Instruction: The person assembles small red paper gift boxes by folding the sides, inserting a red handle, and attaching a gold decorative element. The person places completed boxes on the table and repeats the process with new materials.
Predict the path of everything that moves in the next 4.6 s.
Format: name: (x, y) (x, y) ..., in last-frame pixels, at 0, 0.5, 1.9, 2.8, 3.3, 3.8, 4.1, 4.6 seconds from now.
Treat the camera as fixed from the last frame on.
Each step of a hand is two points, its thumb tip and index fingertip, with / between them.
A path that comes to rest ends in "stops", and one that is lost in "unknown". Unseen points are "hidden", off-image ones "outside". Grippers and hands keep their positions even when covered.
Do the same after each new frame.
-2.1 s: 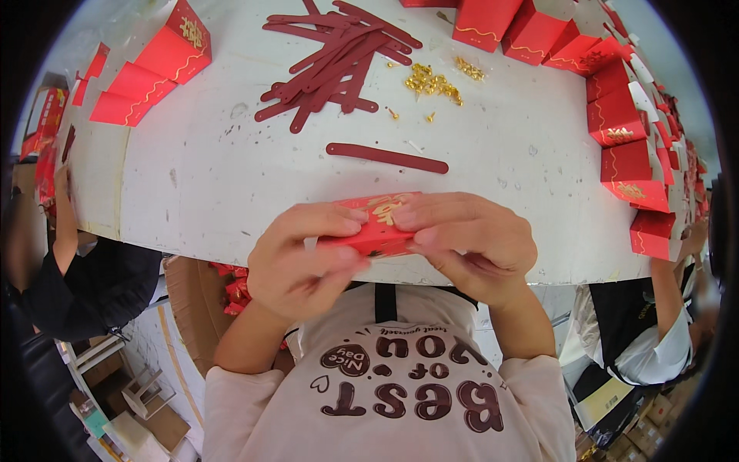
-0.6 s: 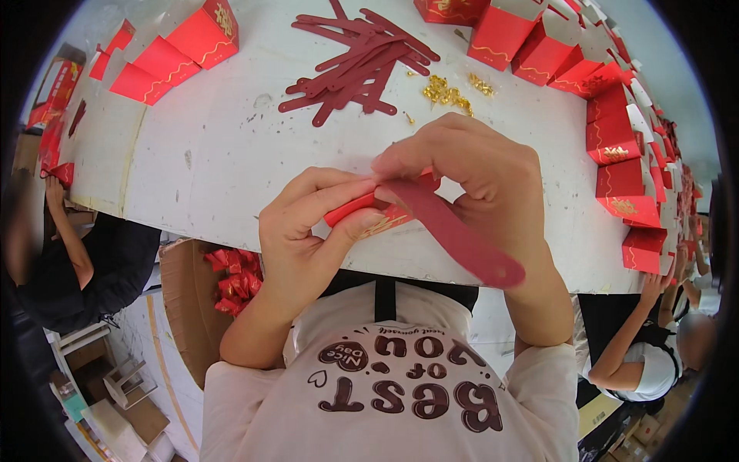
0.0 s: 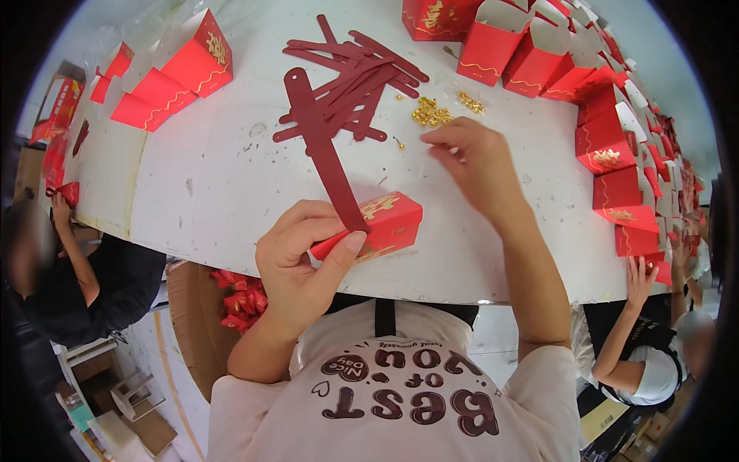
red paper gift box: (375, 229) (370, 232) (380, 235) (401, 233) (378, 249) (379, 251) (392, 245) (391, 246)
dark red handle strip: (323, 156) (313, 167) (312, 146) (392, 385) (400, 320) (425, 305) (433, 297) (399, 316)
small gold split pin: (400, 144) (412, 230) (384, 244) hidden hidden (408, 267) (403, 267) (393, 266)
left hand: (357, 238)/(352, 229) (351, 233)/(348, 223) (343, 231)/(348, 218) (394, 296)/(399, 285) (397, 313)/(351, 205) (357, 265)/(339, 239) (371, 264)/(387, 251) (376, 262)/(382, 240)
right hand: (438, 147)/(430, 137) (416, 240)/(416, 227) (392, 256)/(395, 245) (423, 287)/(426, 279) (402, 284)/(405, 278) (411, 268)/(414, 259) (417, 266)/(424, 255) (405, 274)/(403, 266)

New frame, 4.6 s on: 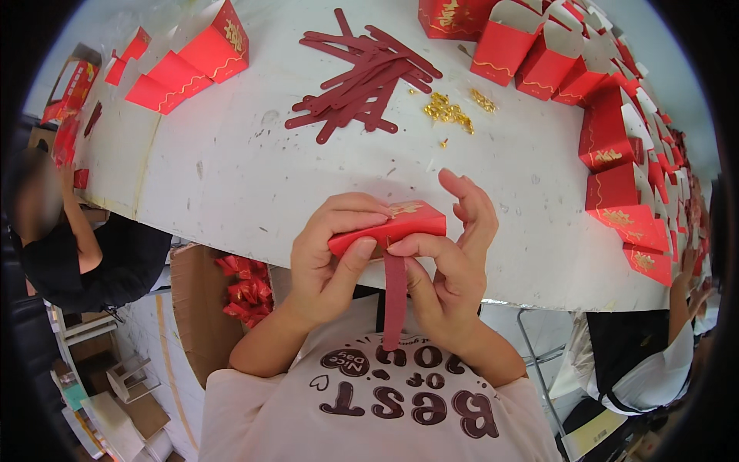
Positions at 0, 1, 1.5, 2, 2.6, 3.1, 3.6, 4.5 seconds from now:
red paper gift box: (390, 228) (407, 224) (407, 225) (408, 217) (396, 222) (376, 234) (376, 233) (391, 220)
dark red handle strip: (395, 300) (412, 301) (422, 300) (391, 289) (403, 306) (353, 169) (369, 192) (382, 290)
small gold split pin: (390, 246) hidden hidden (408, 231) (402, 231) (390, 259) (393, 261) (385, 247)
left hand: (375, 242)/(381, 221) (390, 244)/(396, 221) (388, 228)/(395, 211) (392, 233)/(397, 212) (400, 257)/(393, 233) (354, 160)/(350, 114) (340, 150)/(360, 133) (359, 272)/(393, 253)
right hand: (403, 257)/(401, 248) (414, 259)/(417, 248) (432, 269)/(430, 267) (416, 250)/(412, 233) (409, 245)/(427, 221) (401, 261)/(412, 240) (400, 266)/(409, 243) (394, 271)/(406, 243)

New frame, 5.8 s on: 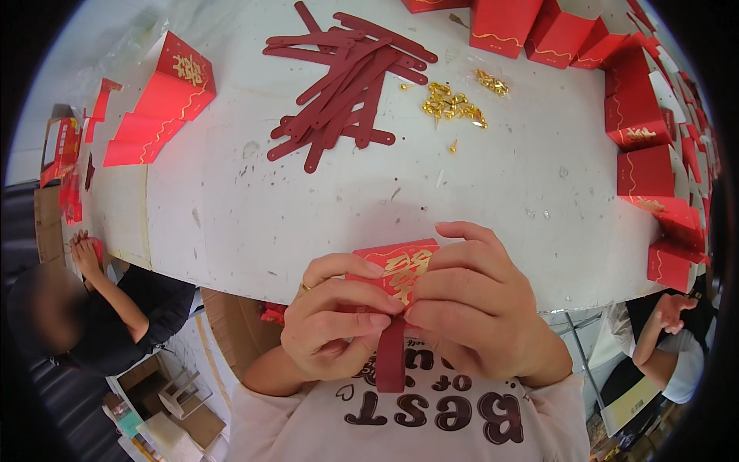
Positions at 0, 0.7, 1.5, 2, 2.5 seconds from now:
red paper gift box: (397, 270) (387, 286) (318, 302) hidden hidden
dark red handle strip: (390, 356) (389, 334) (245, 325) hidden hidden
open red paper gift box: (654, 182) (654, 182) (654, 182) (625, 197) (473, 238)
left hand: (386, 319)/(388, 321) (392, 322)/(349, 287) (255, 323)/(246, 308) (195, 320)/(171, 317) (479, 307)/(413, 184)
right hand: (420, 328)/(419, 314) (414, 319)/(413, 301) (464, 316)/(484, 275) (650, 244)/(657, 243) (669, 278)/(700, 265)

